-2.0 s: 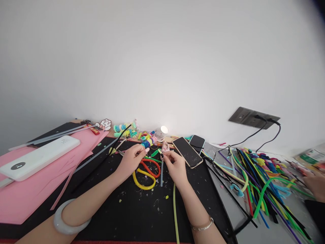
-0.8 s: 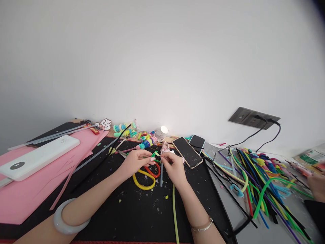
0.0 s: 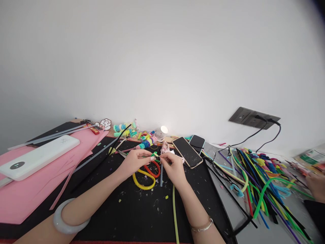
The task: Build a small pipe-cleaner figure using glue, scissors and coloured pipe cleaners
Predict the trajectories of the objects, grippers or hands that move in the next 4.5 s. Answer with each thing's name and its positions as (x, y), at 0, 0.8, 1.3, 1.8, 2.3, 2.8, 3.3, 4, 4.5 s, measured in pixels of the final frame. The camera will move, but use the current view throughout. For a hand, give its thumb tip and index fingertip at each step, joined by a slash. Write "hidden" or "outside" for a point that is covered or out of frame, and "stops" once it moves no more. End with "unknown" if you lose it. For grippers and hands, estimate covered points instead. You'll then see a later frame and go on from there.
green and lime pipe-cleaner figure: (156, 155) (155, 156) (156, 156) (155, 157) (155, 160) (154, 163) (153, 169) (152, 185) (152, 185)
left hand: (156, 158)/(155, 156) (155, 155)/(154, 158) (156, 158)/(155, 158) (155, 156)/(154, 160) (155, 157)/(153, 162) (155, 161)/(154, 166) (153, 166)/(153, 174) (152, 181)/(149, 190) (153, 183)/(148, 192)
right hand: (161, 158)/(159, 160) (161, 159)/(158, 160) (161, 159)/(161, 163) (160, 161)/(160, 165) (159, 162)/(159, 163) (158, 164)/(159, 163) (154, 171)/(157, 168) (161, 193)/(154, 187) (154, 187)/(154, 184)

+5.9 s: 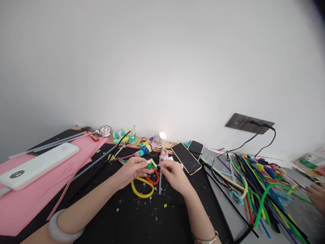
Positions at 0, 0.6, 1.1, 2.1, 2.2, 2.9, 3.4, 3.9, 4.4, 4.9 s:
green and lime pipe-cleaner figure: (152, 163) (152, 162) (152, 165) (151, 170) (150, 175) (153, 169) (153, 166) (155, 164) (152, 164) (151, 164)
left hand: (152, 161)/(149, 166) (151, 160)/(150, 166) (152, 158)/(148, 167) (153, 166)/(151, 175) (154, 173)/(148, 181) (156, 170)/(151, 176) (153, 164)/(151, 168) (155, 166)/(153, 169) (150, 169)/(149, 175) (150, 167)/(150, 171)
right hand: (160, 169)/(157, 173) (159, 168)/(158, 173) (158, 172)/(158, 177) (155, 176)/(155, 182) (153, 179)/(155, 185) (160, 167)/(160, 173) (161, 165)/(159, 169) (163, 164)/(161, 168) (159, 166)/(155, 169) (157, 167)/(155, 172)

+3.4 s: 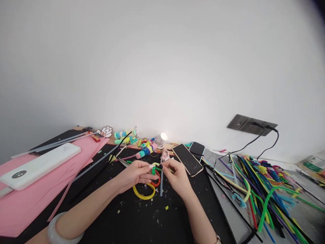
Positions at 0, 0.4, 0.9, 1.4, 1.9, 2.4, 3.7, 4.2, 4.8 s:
green and lime pipe-cleaner figure: (154, 167) (157, 165) (154, 165) (153, 165) (154, 164) (154, 168) (153, 168) (153, 191) (152, 165)
left hand: (155, 165)/(153, 169) (156, 168)/(155, 170) (152, 170)/(150, 176) (151, 168)/(151, 172) (152, 167)/(152, 170) (151, 171)/(150, 177) (154, 167)/(152, 172) (154, 195)/(148, 199) (153, 163)/(151, 169)
right hand: (162, 166)/(160, 170) (165, 165)/(163, 169) (160, 167)/(157, 170) (159, 169)/(157, 173) (162, 167)/(157, 169) (158, 169)/(154, 172) (157, 171)/(157, 178) (156, 177)/(160, 181) (162, 167)/(161, 172)

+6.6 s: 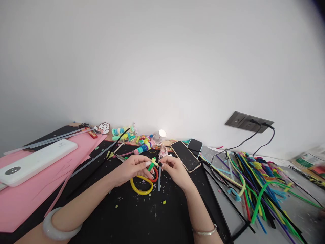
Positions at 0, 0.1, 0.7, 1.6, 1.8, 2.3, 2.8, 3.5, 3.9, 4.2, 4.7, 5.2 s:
green and lime pipe-cleaner figure: (153, 163) (153, 162) (151, 164) (148, 168) (149, 169) (150, 167) (151, 165) (155, 161) (155, 161) (155, 162) (155, 165) (154, 165)
left hand: (152, 163)/(152, 167) (151, 161)/(151, 165) (152, 159)/(147, 167) (150, 162)/(151, 173) (151, 164)/(153, 173) (152, 164)/(151, 173) (153, 160)/(151, 168) (149, 156)/(146, 159) (149, 158)/(138, 170) (150, 161)/(153, 156) (152, 167)/(154, 171) (152, 169)/(150, 175)
right hand: (160, 164)/(160, 167) (160, 164)/(159, 167) (157, 165)/(155, 170) (149, 170)/(145, 166) (150, 169)/(146, 167) (149, 170)/(149, 166) (153, 164)/(154, 167) (160, 158)/(160, 161) (159, 159)/(160, 162) (159, 159)/(160, 163) (157, 161)/(161, 167) (154, 164)/(158, 168)

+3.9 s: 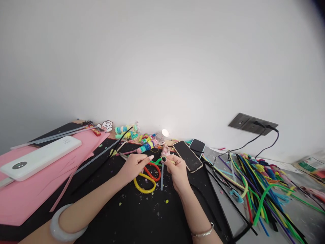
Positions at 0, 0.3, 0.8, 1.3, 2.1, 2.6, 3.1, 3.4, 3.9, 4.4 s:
green and lime pipe-cleaner figure: (159, 161) (159, 161) (158, 164) (157, 164) (157, 159) (158, 162) (159, 171) (161, 167) (157, 167) (157, 164)
left hand: (152, 157)/(141, 169) (154, 160)/(156, 155) (155, 166)/(157, 170) (156, 168)/(153, 174) (157, 163)/(156, 164) (158, 167)/(158, 168) (159, 177)/(158, 179) (161, 168)/(161, 170) (157, 170)/(160, 163) (158, 165)/(160, 159)
right hand: (163, 158)/(163, 161) (162, 158)/(163, 162) (161, 161)/(164, 166) (158, 163)/(161, 168) (160, 158)/(155, 162) (161, 161)/(155, 162) (162, 169)/(156, 174) (164, 160)/(165, 167) (156, 164)/(161, 169) (162, 161)/(160, 162)

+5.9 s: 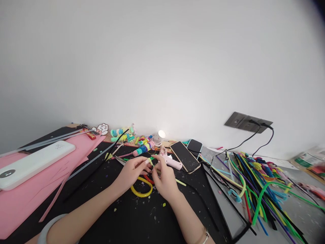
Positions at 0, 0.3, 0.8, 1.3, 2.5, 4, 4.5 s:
green and lime pipe-cleaner figure: (151, 161) (152, 160) (153, 161) (153, 162) (142, 165) (142, 171) (141, 173)
pink hot glue gun: (168, 159) (168, 159) (168, 159) (168, 159) (168, 159) hidden (161, 159)
left hand: (151, 160)/(152, 165) (151, 161)/(152, 165) (150, 161)/(153, 164) (151, 162)/(152, 163) (138, 149)/(139, 149) (142, 152)/(142, 149) (143, 154)/(141, 154)
right hand: (154, 170)/(151, 158) (154, 168)/(155, 152) (156, 167)/(153, 159) (156, 166)/(153, 160) (145, 177)/(146, 178) unknown

